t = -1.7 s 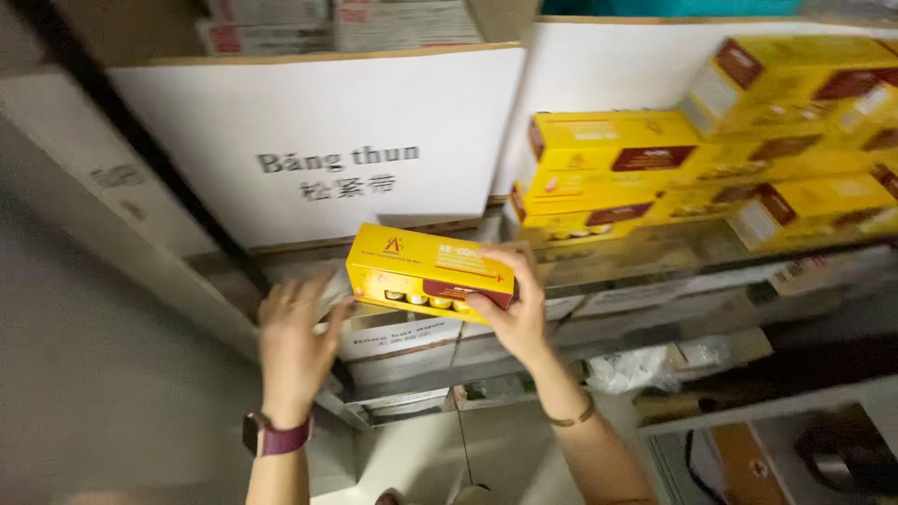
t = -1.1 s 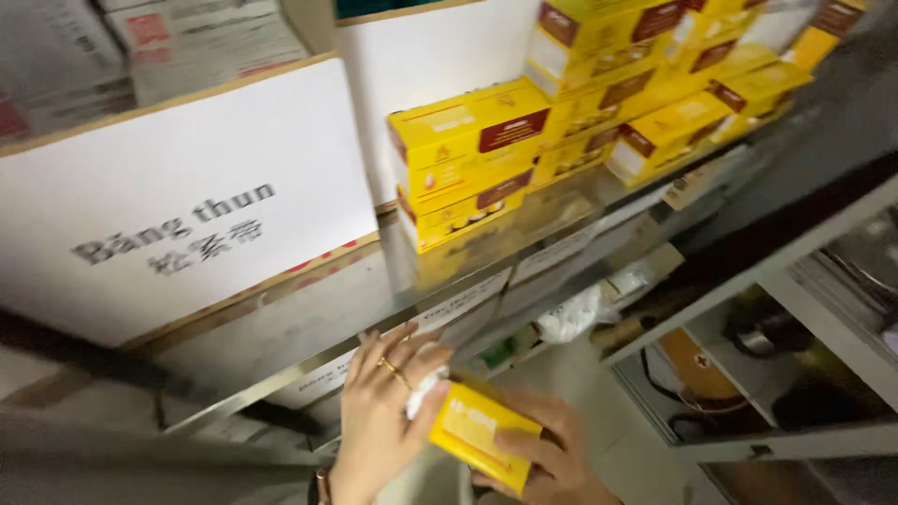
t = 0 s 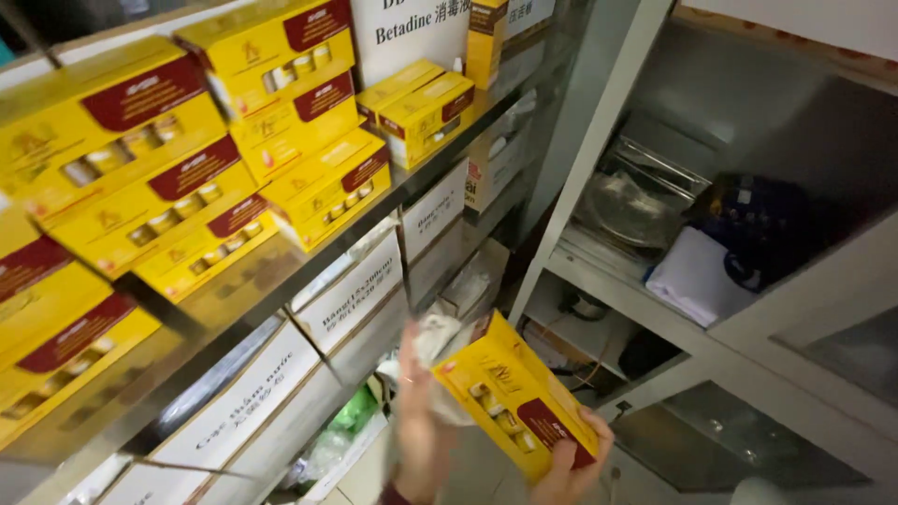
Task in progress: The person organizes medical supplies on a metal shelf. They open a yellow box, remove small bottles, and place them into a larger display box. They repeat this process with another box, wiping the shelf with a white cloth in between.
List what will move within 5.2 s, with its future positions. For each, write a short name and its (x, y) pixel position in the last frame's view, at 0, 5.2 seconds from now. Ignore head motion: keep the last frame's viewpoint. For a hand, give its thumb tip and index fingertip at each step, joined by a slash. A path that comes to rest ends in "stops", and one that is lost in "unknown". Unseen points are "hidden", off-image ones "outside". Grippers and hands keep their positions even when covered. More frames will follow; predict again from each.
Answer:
white cloth: (441, 358) outside
left hand: (422, 367)/(416, 333) outside
right hand: (569, 433)/(581, 416) (429, 119)/(439, 72)

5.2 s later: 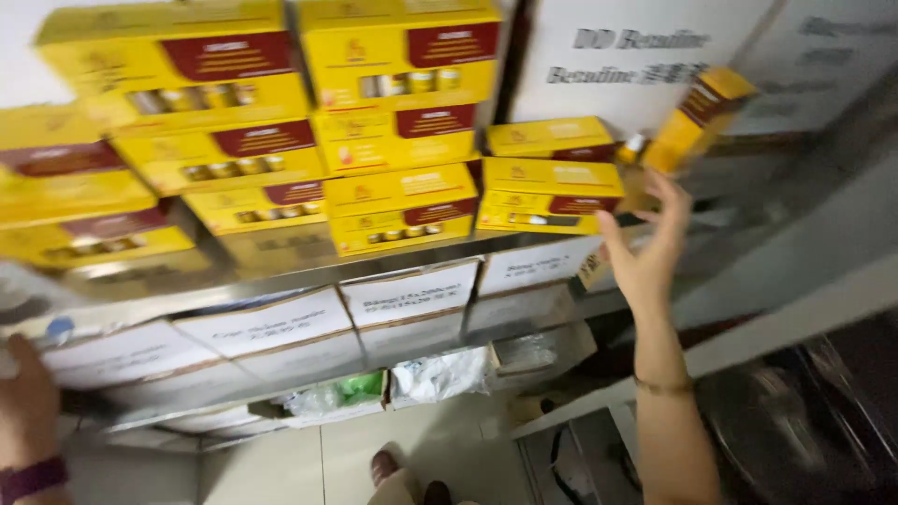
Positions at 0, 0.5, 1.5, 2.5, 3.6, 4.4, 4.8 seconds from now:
white cloth: (7, 358) outside outside stops
slim yellow medicine box: (550, 196) (522, 196) (535, 209) stops
yellow medicine box with maroon label: (63, 166) (63, 166) (127, 154) (327, 232) (477, 155) stops
yellow flip-lid box of small bottles: (91, 238) (91, 238) (91, 238) (82, 244) (2, 277) (25, 271) outside
left hand: (27, 361)/(17, 370) outside outside (57, 276)/(4, 230) outside outside outside
right hand: (599, 215)/(648, 175) (457, 219)/(474, 199) (13, 193)/outside (222, 283)/(142, 151) (17, 241)/outside (20, 216)/(54, 215) outside

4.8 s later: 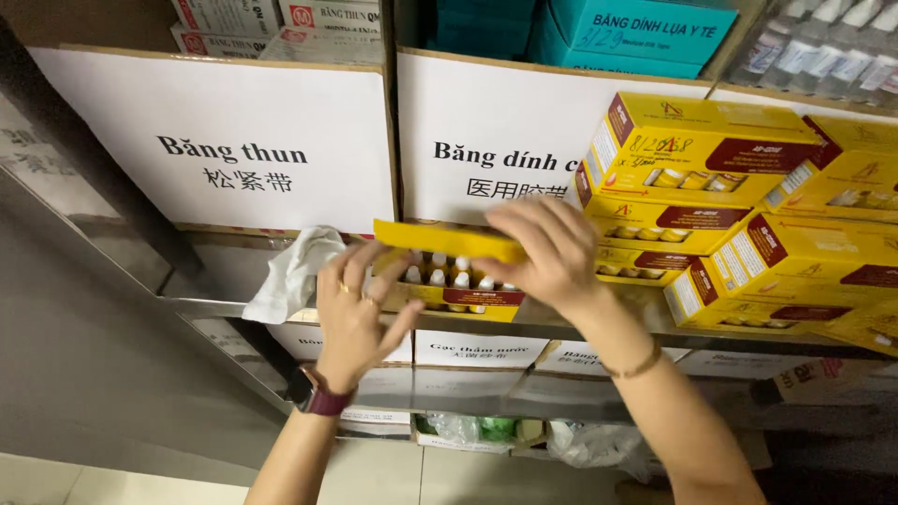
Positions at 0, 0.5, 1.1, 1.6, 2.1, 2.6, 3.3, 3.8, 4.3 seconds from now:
white cloth: (295, 274) (295, 274) (295, 274) (295, 274) (295, 274) (295, 274) (295, 274) (295, 274) (308, 246)
small yellow bottle with white cap: hidden hidden hidden (475, 260) (475, 260) (475, 260) (475, 260) (475, 260) (496, 248)
left hand: (422, 296)/(409, 255) (447, 305)/(436, 229) (433, 273)/(446, 244) (424, 319)/(451, 232) (429, 322)/(435, 244) (438, 322)/(445, 230) (376, 287)/(363, 244) (393, 303)/(365, 253) (313, 271)/(292, 235)
right hand: (471, 250)/(492, 222) (450, 301)/(465, 221) (502, 243)/(537, 210) (508, 180)/(504, 192) (452, 319)/(456, 229) (465, 305)/(460, 229) (521, 295)/(544, 254) (513, 305)/(528, 278) (499, 251)/(516, 243)

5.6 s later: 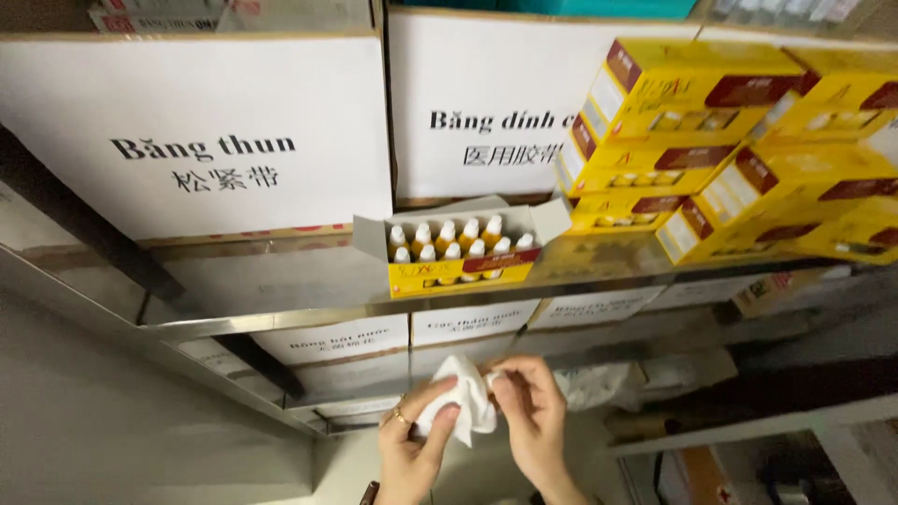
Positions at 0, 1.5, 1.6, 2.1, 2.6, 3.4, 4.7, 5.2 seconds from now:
white cloth: (459, 398) (449, 384) (440, 378) (409, 369) (337, 246) (315, 255) stops
small yellow bottle with white cap: (488, 383) (510, 339) (547, 257) (516, 238) (516, 230) stops
small yellow bottle with white cap: (523, 244) (523, 244) (523, 244) (523, 244) (543, 248) (542, 236) (554, 225) (521, 239)
left hand: (457, 412)/(450, 381) (459, 409)/(449, 358) (439, 398)/(441, 365) (404, 378)/(401, 359) (361, 273)/(307, 229) (462, 347)/(464, 340) (479, 349)/(470, 319) (471, 349)/(476, 345)
right hand: (497, 384)/(496, 373) (546, 324)/(546, 304) (570, 258)/(574, 235) (517, 231)/(520, 213) (523, 254)/(532, 241) (540, 221)/(543, 216) (559, 217)/(559, 203) (511, 237)/(525, 228)

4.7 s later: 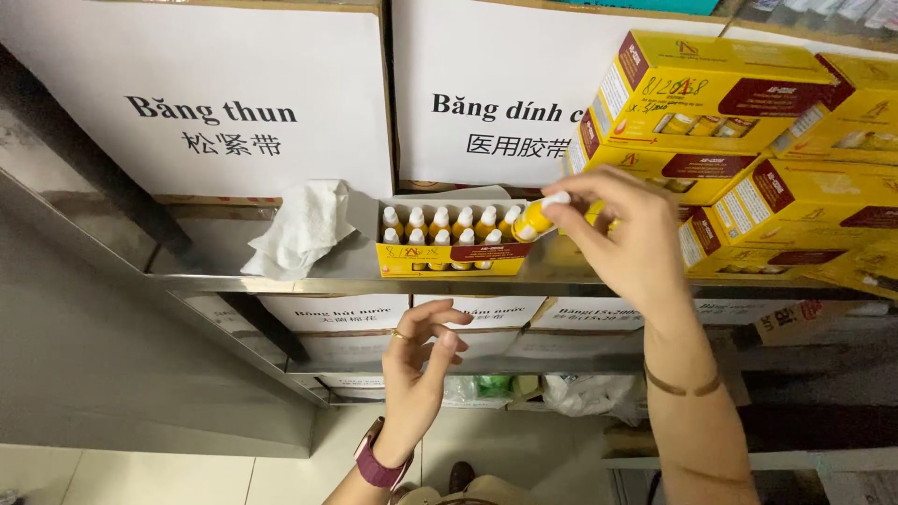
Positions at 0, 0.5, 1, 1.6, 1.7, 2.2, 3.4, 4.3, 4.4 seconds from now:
small yellow bottle with white cap: (537, 217) (511, 230) stops
small yellow bottle with white cap: (485, 222) (485, 222) (484, 220) (494, 321) (495, 368) (521, 385) (482, 218) stops
small yellow bottle with white cap: (492, 238) (492, 238) (492, 238) (492, 238) (492, 238) (492, 238) (489, 242) (484, 373) (481, 368)
left hand: (455, 338)/(450, 306) (448, 336)/(455, 334) (449, 339)/(455, 340) (437, 339)/(484, 331) (455, 357)/(511, 361) (497, 385)/(529, 399) (457, 389)/(462, 381) (451, 361)/(503, 382) (455, 359)/(501, 387)
right hand: (548, 210)/(551, 195) (503, 227)/(520, 218) (475, 218)/(502, 188) (532, 299)/(549, 271) (523, 349)/(530, 319) (542, 362)/(515, 376) (491, 230)/(488, 218) (504, 349)/(495, 331) (504, 351)/(481, 327)

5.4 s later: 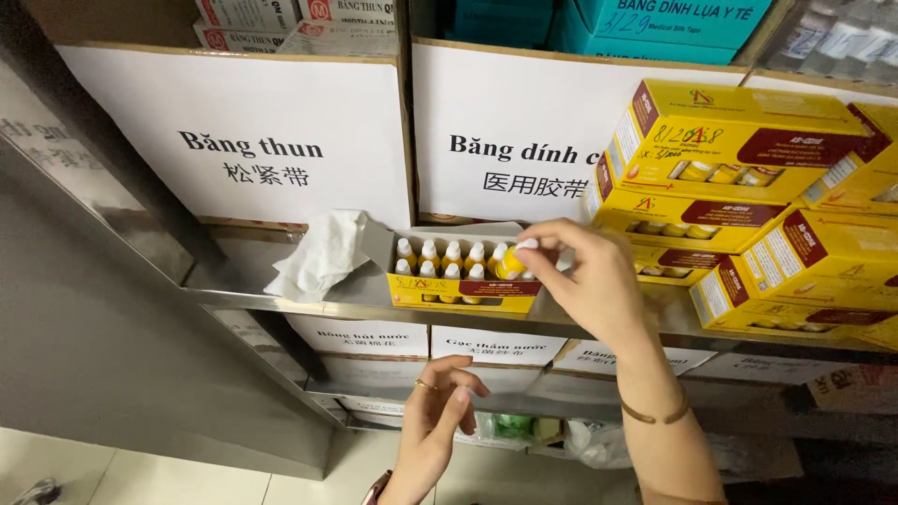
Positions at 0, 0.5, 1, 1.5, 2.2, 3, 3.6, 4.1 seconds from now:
small yellow bottle with white cap: (515, 261) (503, 277) (503, 277) (503, 277) hidden hidden hidden hidden
small yellow bottle with white cap: (474, 258) (474, 258) (477, 259) (484, 250) (482, 337) (481, 293) (475, 254) (476, 259)
left hand: (464, 390)/(468, 365) (465, 395)/(473, 388) (466, 393)/(473, 389) (465, 383)/(475, 382) (454, 342)/(509, 346) (448, 346)/(458, 313) (455, 356)/(471, 358) (453, 356)/(467, 359)
right hand: (521, 255)/(525, 241) (484, 260)/(503, 254) (472, 259)/(490, 250) (489, 234)/(506, 231) (511, 304)/(479, 285) (498, 280)/(494, 267) (469, 248)/(481, 238) (499, 276)/(487, 260)

